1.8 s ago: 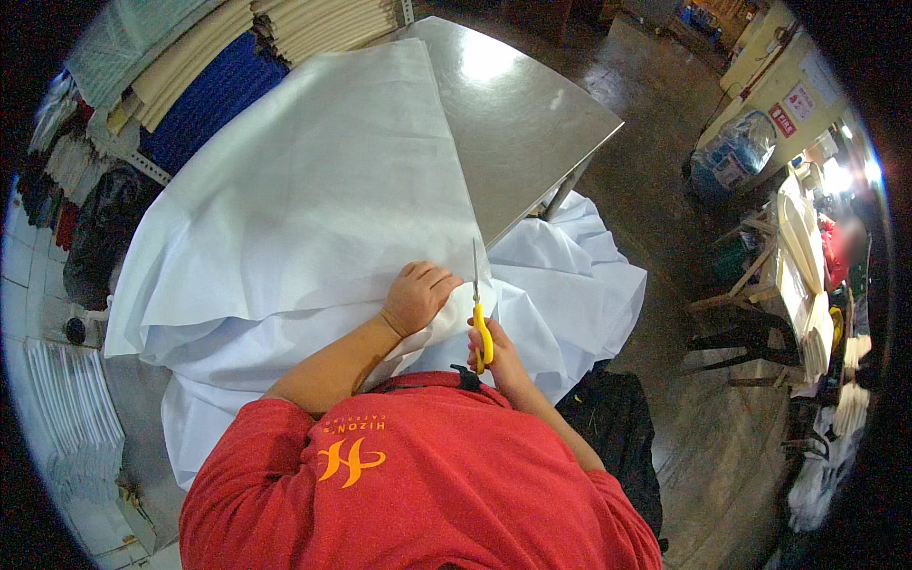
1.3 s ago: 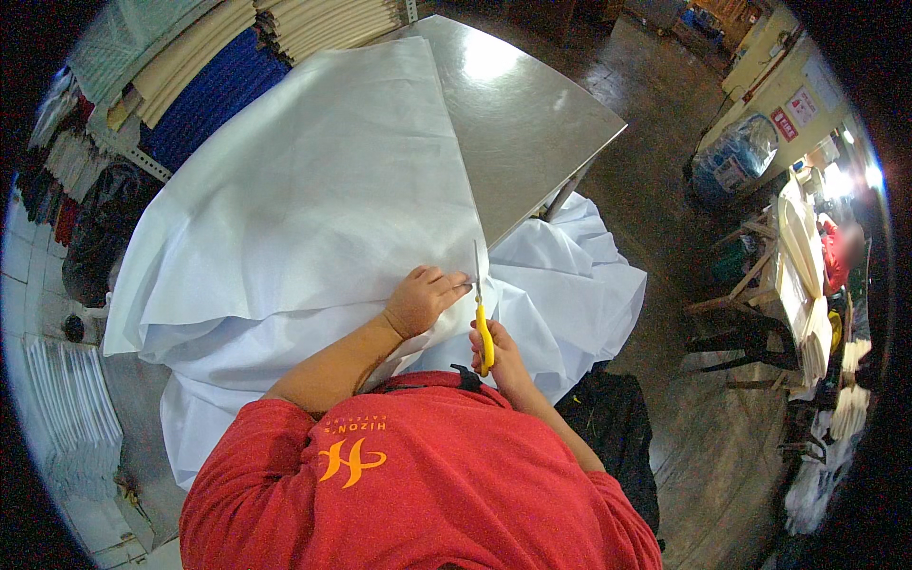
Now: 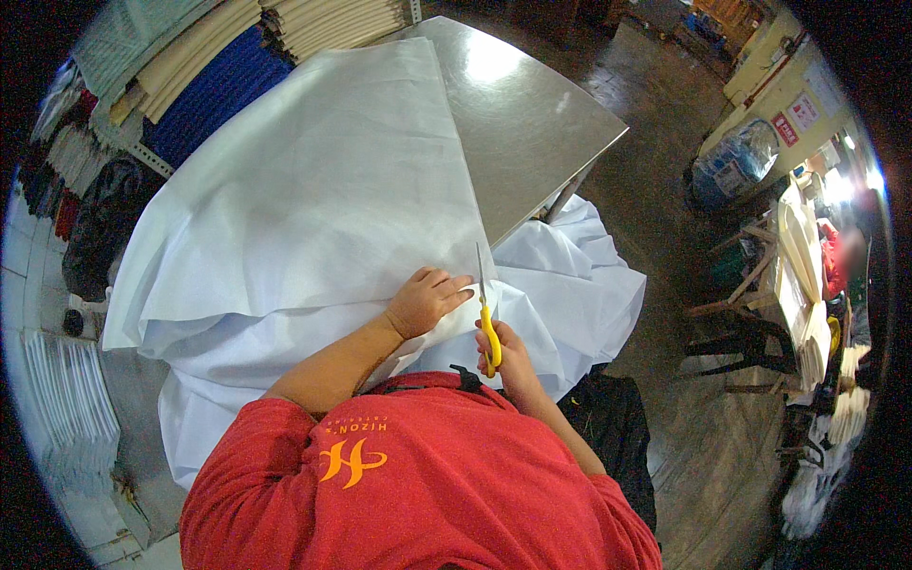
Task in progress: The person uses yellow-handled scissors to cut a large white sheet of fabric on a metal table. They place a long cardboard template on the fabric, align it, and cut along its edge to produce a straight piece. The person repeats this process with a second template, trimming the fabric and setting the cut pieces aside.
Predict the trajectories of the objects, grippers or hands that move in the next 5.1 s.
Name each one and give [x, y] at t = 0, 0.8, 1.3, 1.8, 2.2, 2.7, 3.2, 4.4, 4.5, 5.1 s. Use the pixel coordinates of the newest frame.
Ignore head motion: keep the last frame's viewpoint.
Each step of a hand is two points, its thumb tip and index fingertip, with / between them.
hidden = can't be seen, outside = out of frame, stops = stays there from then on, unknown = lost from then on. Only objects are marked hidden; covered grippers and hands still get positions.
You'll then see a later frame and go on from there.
yellow-handled scissors: [486, 316] [486, 318] [486, 320] [487, 316] [485, 302] [487, 312] [531, 201] [503, 137] stops
left hand: [454, 306]/[469, 292] [454, 306]/[472, 288] [453, 308]/[472, 290] [453, 308]/[472, 290] [455, 307]/[474, 290] [452, 301]/[470, 283] [447, 300]/[459, 287] [419, 350]/[421, 333] [422, 352]/[424, 334] [430, 323]/[442, 303]
right hand: [477, 333]/[475, 326] [478, 334]/[475, 329] [475, 337]/[475, 331] [478, 333]/[477, 326] [476, 318]/[475, 314] [473, 334]/[482, 319] [536, 224]/[543, 207] [511, 217]/[514, 221] [508, 218]/[509, 222] [703, 351]/[695, 349]

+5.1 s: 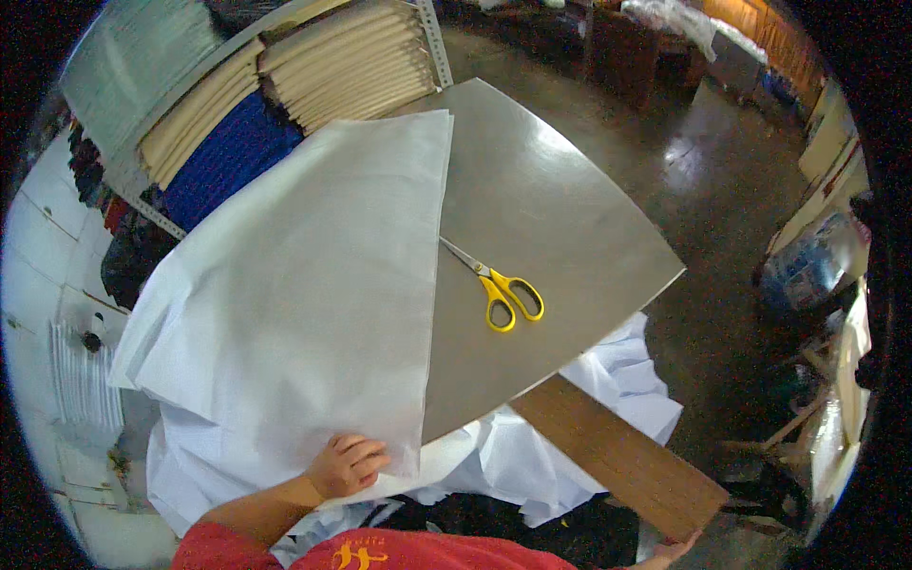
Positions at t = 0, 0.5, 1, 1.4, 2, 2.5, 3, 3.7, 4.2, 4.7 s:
yellow-handled scissors: [496, 284] [496, 284] [496, 284] [496, 284] [495, 272] [501, 286] [505, 320] [453, 493] [426, 525] [426, 521]
long brown cardboard template: [606, 445] [796, 364] [360, 307] [374, 303] [398, 283] [398, 284] [394, 290] [376, 311] stops
left hand: [373, 472]/[385, 461] [372, 451]/[380, 440] [310, 387]/[316, 369] [382, 349]/[372, 307] [379, 349]/[363, 304] [379, 349]/[371, 305] [374, 349]/[359, 304] [387, 460]/[391, 423] [393, 459]/[399, 428] [398, 452]/[406, 422]
right hand: [699, 528]/[695, 520] [720, 533]/[738, 504] [404, 453]/[383, 445] [406, 453]/[390, 423] [522, 295]/[528, 271] [520, 308]/[536, 292] [516, 347]/[532, 323] [447, 524]/[463, 482] [429, 540]/[431, 518] [428, 536]/[429, 510]

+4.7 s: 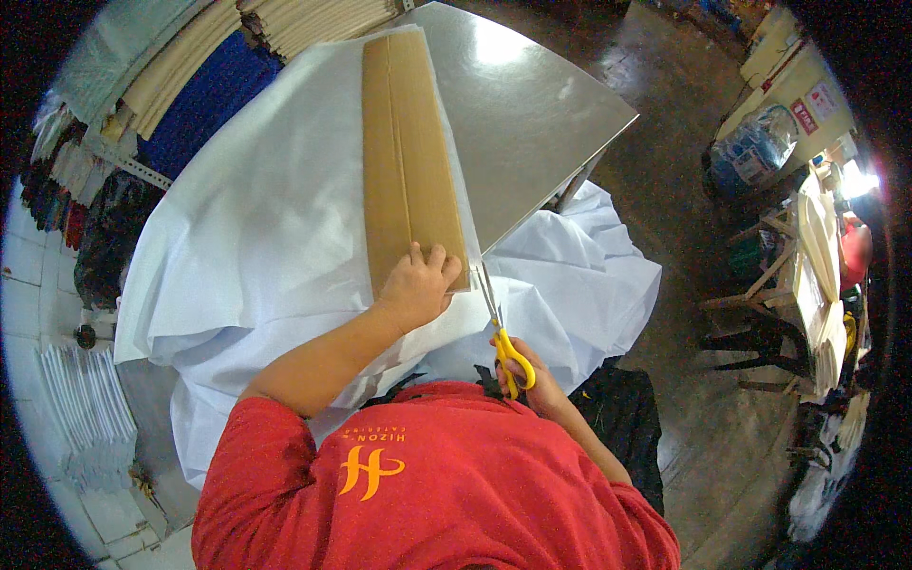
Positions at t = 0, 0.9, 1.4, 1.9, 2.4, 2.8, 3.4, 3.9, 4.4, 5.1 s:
yellow-handled scissors: [502, 336] [486, 332] [478, 311] [474, 298] [473, 298] [474, 297] [473, 280] [473, 278] [470, 262] [469, 245]
right hand: [504, 362]/[492, 343] [487, 353]/[477, 339] [474, 334]/[468, 318] [470, 321]/[467, 305] [466, 326]/[467, 304] [468, 325]/[469, 304] [467, 303]/[467, 288] [466, 302]/[468, 286] [466, 281]/[463, 270] [465, 259]/[464, 252]

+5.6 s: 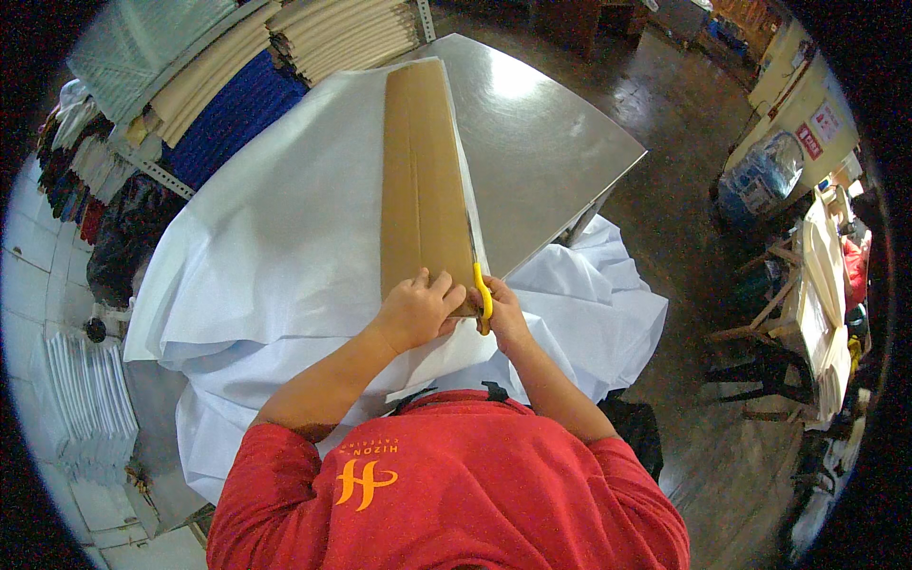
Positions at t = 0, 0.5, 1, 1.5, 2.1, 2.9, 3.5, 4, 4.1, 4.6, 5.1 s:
yellow-handled scissors: [477, 271] [477, 258] [475, 259] [475, 242] [472, 228] [469, 217] [467, 221] [465, 208] stops
right hand: [471, 289]/[470, 279] [470, 270]/[469, 264] [466, 277]/[466, 269] [468, 257]/[468, 252] [465, 236]/[464, 239] [463, 223]/[461, 227] [459, 231]/[460, 230] [458, 218]/[457, 218] [457, 219]/[458, 219] [457, 208]/[456, 210] [458, 211]/[457, 210]

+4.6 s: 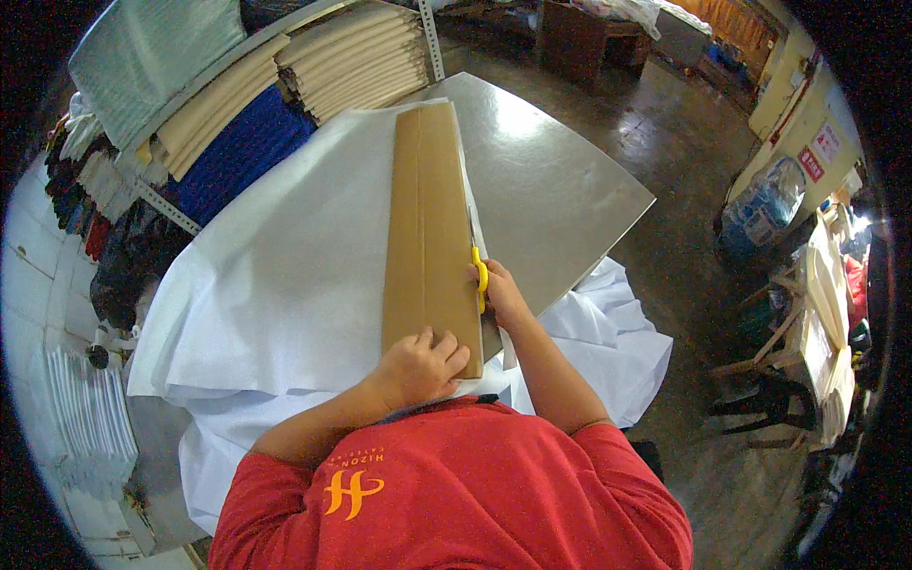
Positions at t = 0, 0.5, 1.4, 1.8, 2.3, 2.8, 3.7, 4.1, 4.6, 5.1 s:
yellow-handled scissors: [476, 255] [476, 258] [476, 248] [475, 244] [475, 234] [477, 233] [474, 221] [472, 210] stops
right hand: [468, 264]/[466, 264] [468, 266]/[467, 264] [468, 257]/[467, 258] [469, 250]/[465, 252] [467, 238]/[464, 240] [466, 239]/[465, 242] [467, 230]/[465, 232] [466, 217]/[464, 221] [465, 220]/[465, 224] [467, 213]/[463, 215]

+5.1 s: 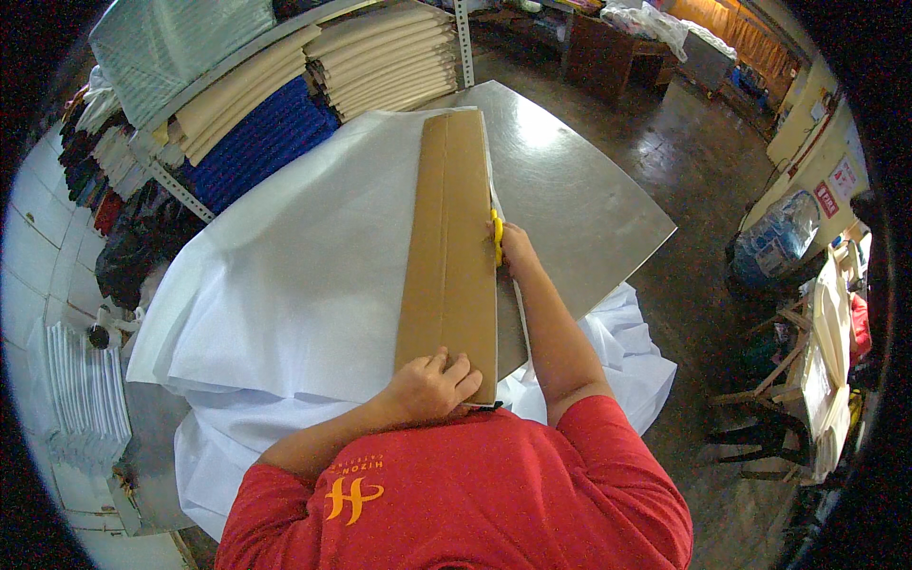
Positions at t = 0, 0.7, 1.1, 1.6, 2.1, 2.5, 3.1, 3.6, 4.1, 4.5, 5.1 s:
yellow-handled scissors: [496, 219] [495, 211] [494, 207] [495, 201] [492, 199] [495, 193] [493, 190] [493, 186] [495, 201] [532, 280] [532, 321]
long brown cardboard template: [452, 248] [451, 247] [451, 248] [451, 247] [450, 247] [451, 245] [451, 245] [452, 244] [452, 243] [453, 256] [430, 254]
left hand: [468, 397]/[469, 372] [468, 401]/[471, 374] [468, 401]/[471, 375] [466, 402]/[470, 376] [459, 396]/[471, 378] [461, 396]/[470, 378] [463, 398]/[469, 380] [457, 397]/[470, 382] [460, 394]/[475, 378] [444, 344]/[414, 304] [402, 299]/[391, 282]
right hand: [490, 227]/[485, 227] [489, 214]/[484, 221] [484, 210]/[485, 216] [487, 201]/[486, 212] [486, 202]/[483, 212] [485, 191]/[484, 203] [487, 193]/[484, 200] [486, 190]/[486, 198] [483, 204]/[484, 215] [516, 304]/[535, 280] [518, 347]/[534, 322]

